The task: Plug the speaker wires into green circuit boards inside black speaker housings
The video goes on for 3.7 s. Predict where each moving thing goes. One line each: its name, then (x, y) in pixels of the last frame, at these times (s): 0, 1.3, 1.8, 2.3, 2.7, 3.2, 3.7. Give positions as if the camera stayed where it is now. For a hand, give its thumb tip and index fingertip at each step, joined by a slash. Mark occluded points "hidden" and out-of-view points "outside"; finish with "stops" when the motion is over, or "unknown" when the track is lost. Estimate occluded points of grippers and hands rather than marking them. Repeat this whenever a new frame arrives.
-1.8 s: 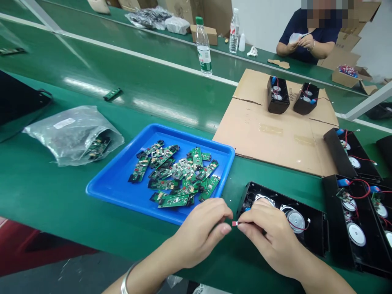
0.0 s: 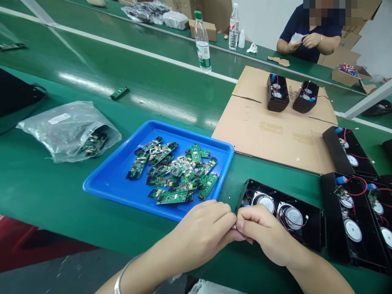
left hand: (242, 231)/(229, 236) (237, 221)/(215, 243) (237, 208)/(225, 235) (218, 225)/(225, 220) (229, 213)/(219, 237) (233, 227)/(219, 246) (226, 219)/(227, 237)
right hand: (235, 226)/(247, 240) (234, 230)/(250, 243) (236, 218)/(248, 234) (231, 223)/(223, 229) (230, 220)/(223, 226) (232, 221)/(232, 236) (236, 219)/(237, 234)

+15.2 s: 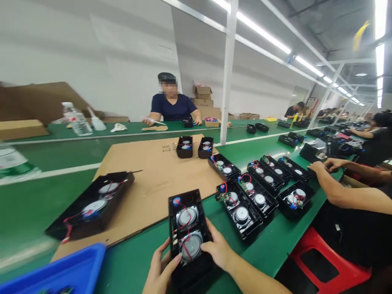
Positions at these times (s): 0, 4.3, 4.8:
black speaker housing: (189, 234) (228, 218) (228, 218)
left hand: (178, 252)/(173, 241) (196, 158)/(191, 154) (190, 154)/(182, 153)

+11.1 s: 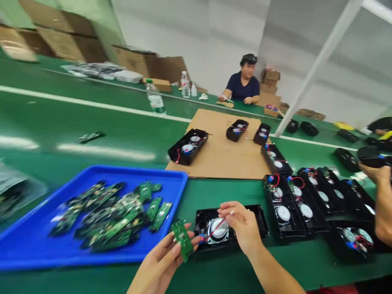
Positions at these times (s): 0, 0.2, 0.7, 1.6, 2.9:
green circuit board: hidden (181, 242) (186, 237) (175, 234) (184, 241)
right hand: (223, 219)/(220, 216) (210, 219)/(209, 220) (206, 226)/(203, 229) (201, 240)/(197, 249) (193, 240)/(190, 259)

